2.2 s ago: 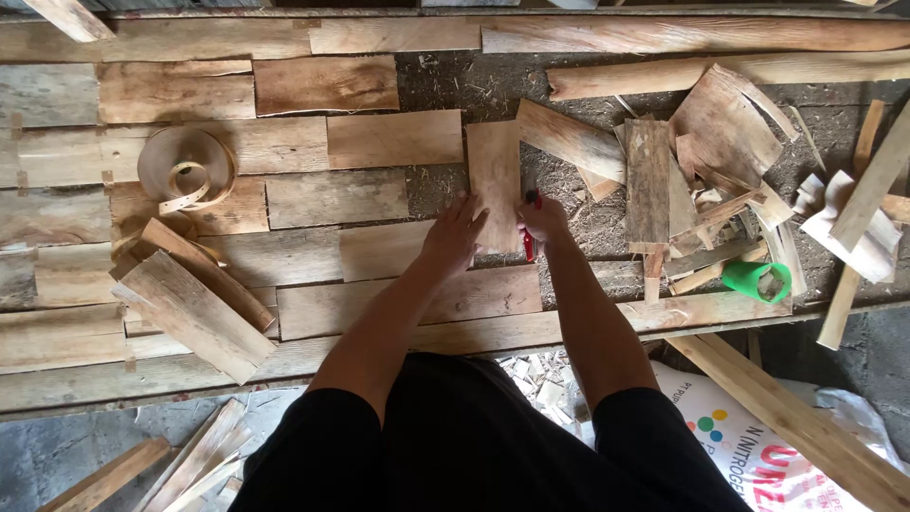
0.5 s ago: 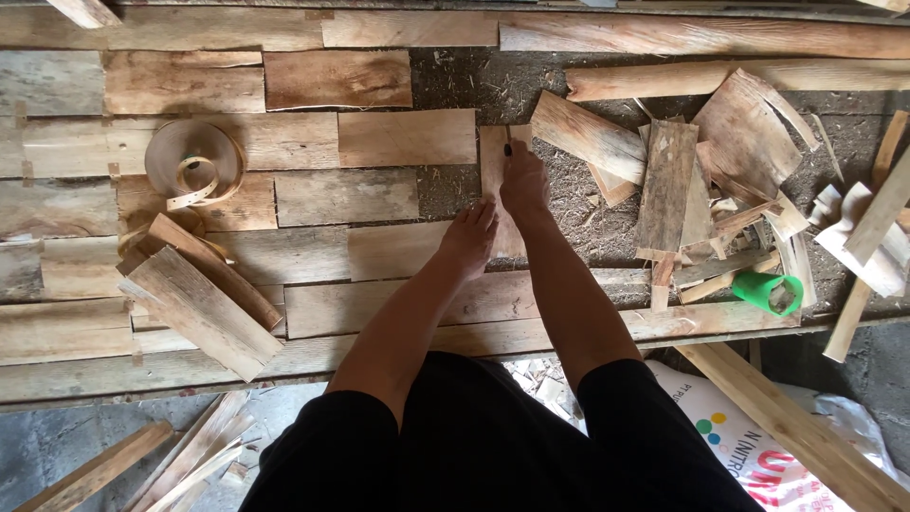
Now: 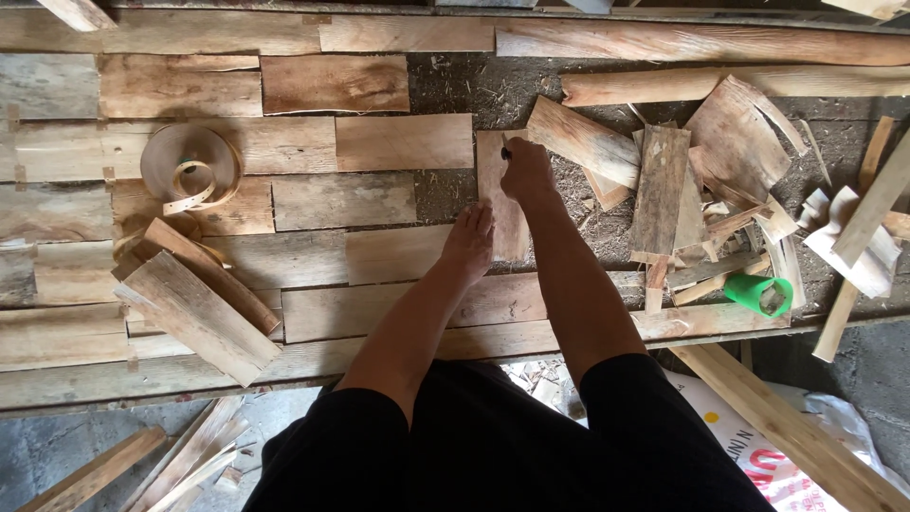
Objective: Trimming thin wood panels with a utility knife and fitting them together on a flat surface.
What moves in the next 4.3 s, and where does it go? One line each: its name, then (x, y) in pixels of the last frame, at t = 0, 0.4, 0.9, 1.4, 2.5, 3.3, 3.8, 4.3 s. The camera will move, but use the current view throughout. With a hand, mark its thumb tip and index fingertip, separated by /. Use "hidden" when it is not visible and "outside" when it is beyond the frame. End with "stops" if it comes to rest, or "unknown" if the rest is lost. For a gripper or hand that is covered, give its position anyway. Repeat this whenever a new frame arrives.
red utility knife: (508, 156) (511, 175) (512, 220) (514, 252) (505, 176) (506, 193) (509, 237) (509, 277)
right hand: (512, 169)/(507, 156) (515, 190)/(509, 176) (516, 228)/(512, 215) (519, 263)/(515, 248) (508, 181)/(506, 162) (511, 203)/(503, 185) (508, 245)/(506, 226) (512, 287)/(508, 269)

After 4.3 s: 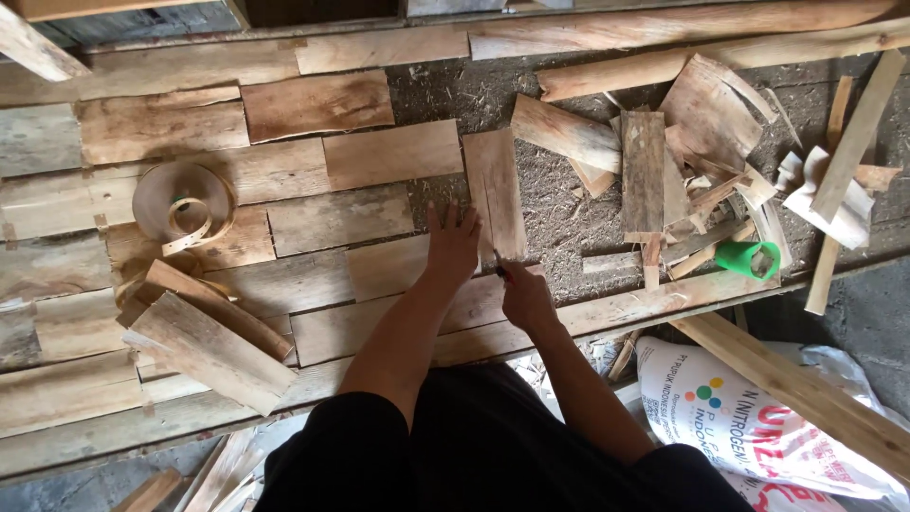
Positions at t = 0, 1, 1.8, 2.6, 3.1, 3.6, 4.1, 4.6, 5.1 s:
red utility knife: (503, 273) (509, 195) (509, 192) (506, 190) (510, 222) (515, 247) (522, 281) (579, 261) (606, 243)
left hand: (470, 244)/(479, 218) (485, 244)/(474, 242) (484, 245)/(474, 239) (483, 242)/(489, 220) (484, 246)/(489, 224) (482, 250)/(490, 227) (483, 250)/(490, 224) (476, 249)/(497, 225) (484, 254)/(484, 221)
right hand: (508, 282)/(501, 265) (512, 206)/(510, 184) (517, 208)/(510, 183) (512, 205)/(503, 187) (514, 230)/(506, 216) (518, 261)/(510, 245) (524, 289)/(515, 273) (571, 267)/(570, 243) (546, 219)/(550, 199)

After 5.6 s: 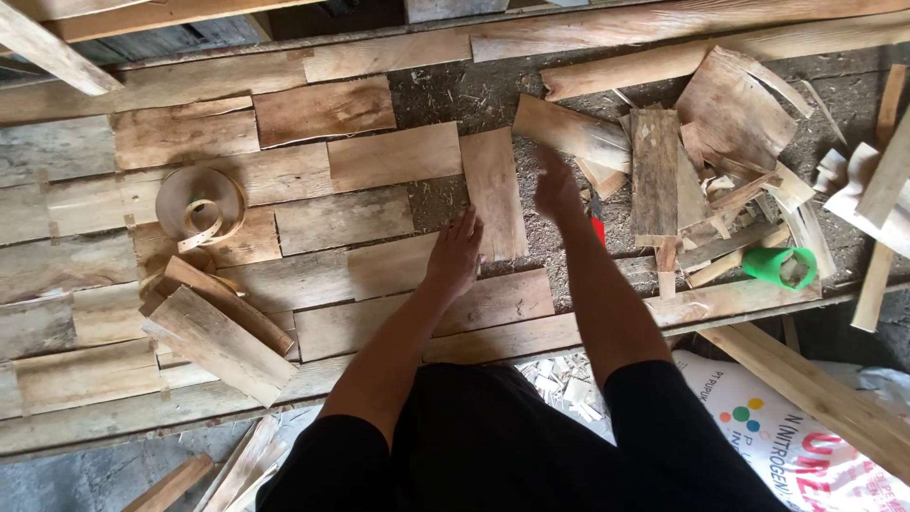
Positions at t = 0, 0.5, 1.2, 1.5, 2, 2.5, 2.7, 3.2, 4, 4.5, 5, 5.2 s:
pinkish wood panel with a split: (493, 193) (490, 194) (489, 191) (493, 192) (546, 191) (541, 193) (521, 194) (488, 204) (474, 195) stops
plain pale wood panel: (397, 267) (397, 267) (397, 267) (397, 267) (400, 253) (398, 253) (399, 256) (404, 261) (417, 260) stops
orange and white wood offcut: (572, 132) (575, 111) stops
left hand: (484, 255)/(479, 219) (483, 256)/(477, 220) (478, 254)/(476, 218) (480, 252)/(479, 216) (474, 222)/(446, 212) (449, 264)/(445, 218) (449, 263)/(446, 211) (454, 277)/(451, 234) (416, 263)/(397, 230) (426, 259)/(421, 221) stops
right hand: (544, 175)/(537, 148) (495, 207)/(510, 172) (503, 201)/(514, 165) (516, 204)/(519, 192) (538, 213)/(545, 213) (562, 212)/(564, 198) (560, 204)/(554, 182) (483, 244)/(513, 179) (483, 220)/(470, 167) (477, 218)/(462, 167) stops

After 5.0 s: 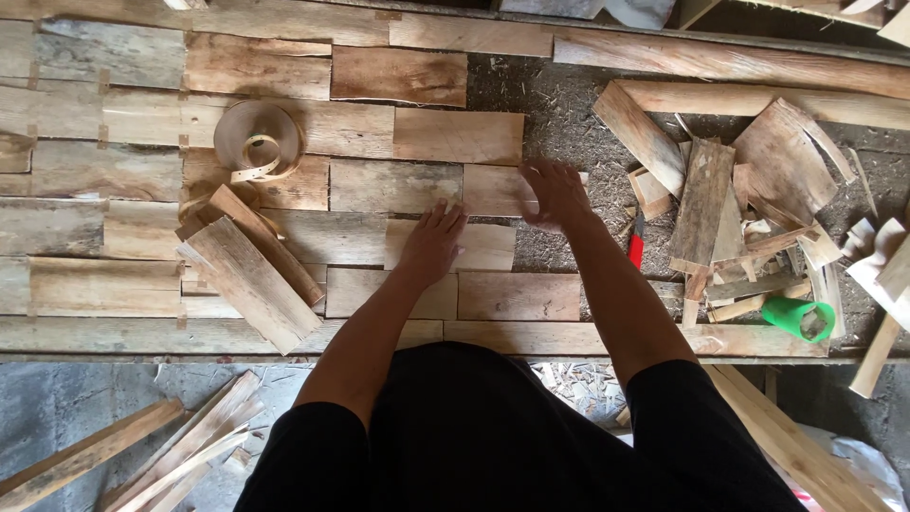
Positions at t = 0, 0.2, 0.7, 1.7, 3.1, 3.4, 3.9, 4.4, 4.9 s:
left hand: (462, 248)/(464, 210) (462, 248)/(464, 211) (466, 248)/(464, 210) (384, 242)/(354, 213) (393, 243)/(366, 212) (399, 244)/(383, 213) (400, 244)/(384, 211) (376, 247)/(375, 244) (388, 246)/(389, 240)
right hand: (524, 212)/(522, 167) (524, 219)/(522, 168) (524, 213)/(521, 166) (455, 214)/(456, 177) (538, 196)/(568, 167) (543, 204)/(590, 183) (542, 209)/(580, 186) (518, 243)/(524, 239) (522, 242)/(525, 238)

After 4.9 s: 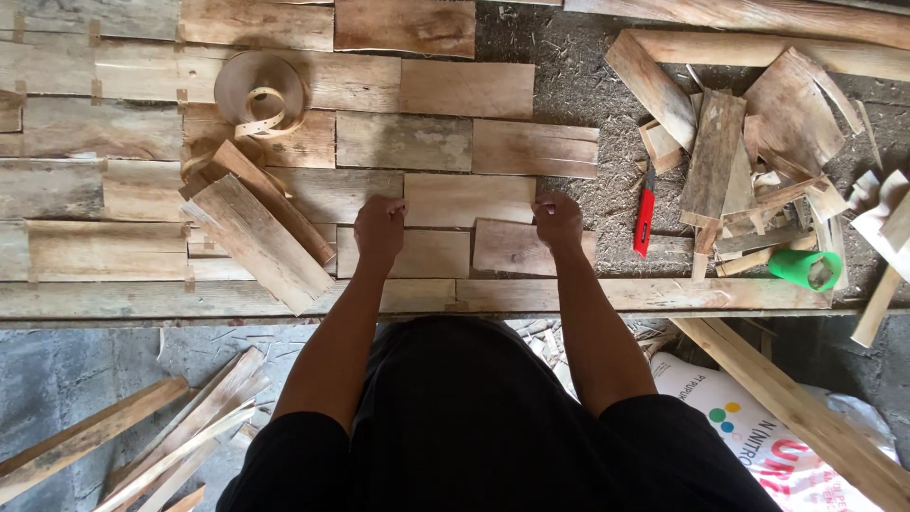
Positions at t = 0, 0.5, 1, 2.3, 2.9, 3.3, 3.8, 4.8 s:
reddish-brown wood panel: (529, 249) (529, 249) (529, 249) (531, 268) (525, 275) (523, 278) (531, 270) (530, 268)
left hand: (402, 211)/(402, 206) (401, 211)/(400, 207) (402, 211)/(400, 207) (447, 303)/(445, 278) (449, 305)/(445, 273) (444, 306)/(437, 272) (412, 308)/(387, 276) (413, 312)/(388, 277)
right hand: (534, 207)/(537, 204) (534, 205)/(538, 202) (535, 208)/(539, 204) (545, 270)/(536, 239) (544, 288)/(527, 246) (538, 289)/(528, 246) (474, 264)/(469, 264) (548, 271)/(583, 252)

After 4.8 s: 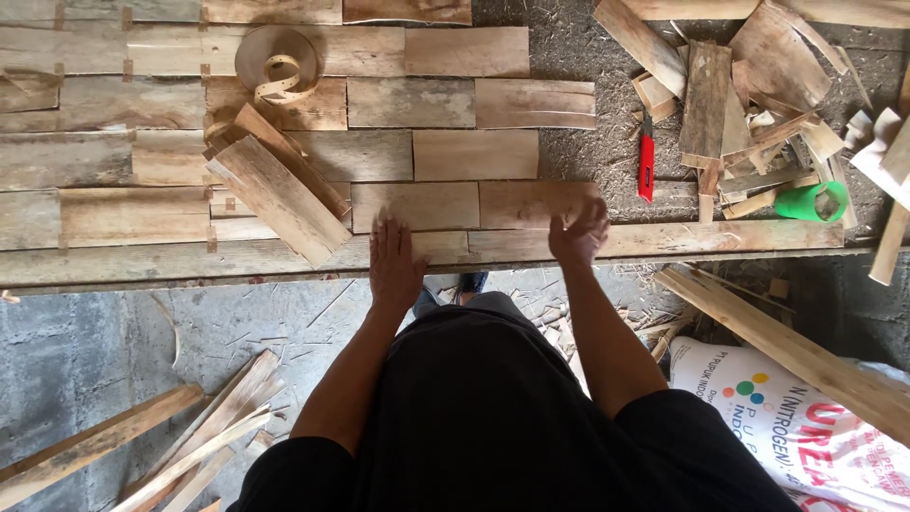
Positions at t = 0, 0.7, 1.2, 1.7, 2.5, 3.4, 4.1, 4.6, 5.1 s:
gray-streaked tan wood panel: (280, 201) (280, 201) (279, 193) (286, 192) (280, 204) (392, 189) (476, 192) (483, 185) (471, 185)
orange and white wood offcut: (641, 43) (641, 43) (641, 43) (641, 43) (641, 43) (641, 43) (632, 67) (655, 75) (687, 99)
dark weathered wood panel: (705, 104) (705, 104) (705, 104) (705, 104) (705, 104) (701, 111) (701, 113) (743, 110) (772, 116)
wide cracked wood sheet: (782, 57) (782, 57) (782, 57) (782, 57) (782, 57) (782, 57) (782, 57) (797, 73) (823, 72)
left hand: (427, 258)/(402, 222) (429, 254)/(403, 220) (353, 232)/(306, 222) (334, 228)/(275, 236) (295, 253)/(292, 254) (413, 249)/(407, 251) (484, 238)/(476, 239) (488, 231)/(482, 230) (475, 225)/(470, 228)
right hand: (556, 215)/(588, 193) (551, 220)/(596, 196) (547, 220)/(589, 194) (543, 228)/(578, 198) (564, 235)/(588, 211) (639, 122)/(676, 79) (651, 115)/(670, 60) (683, 111)/(686, 68) (721, 86)/(723, 80)

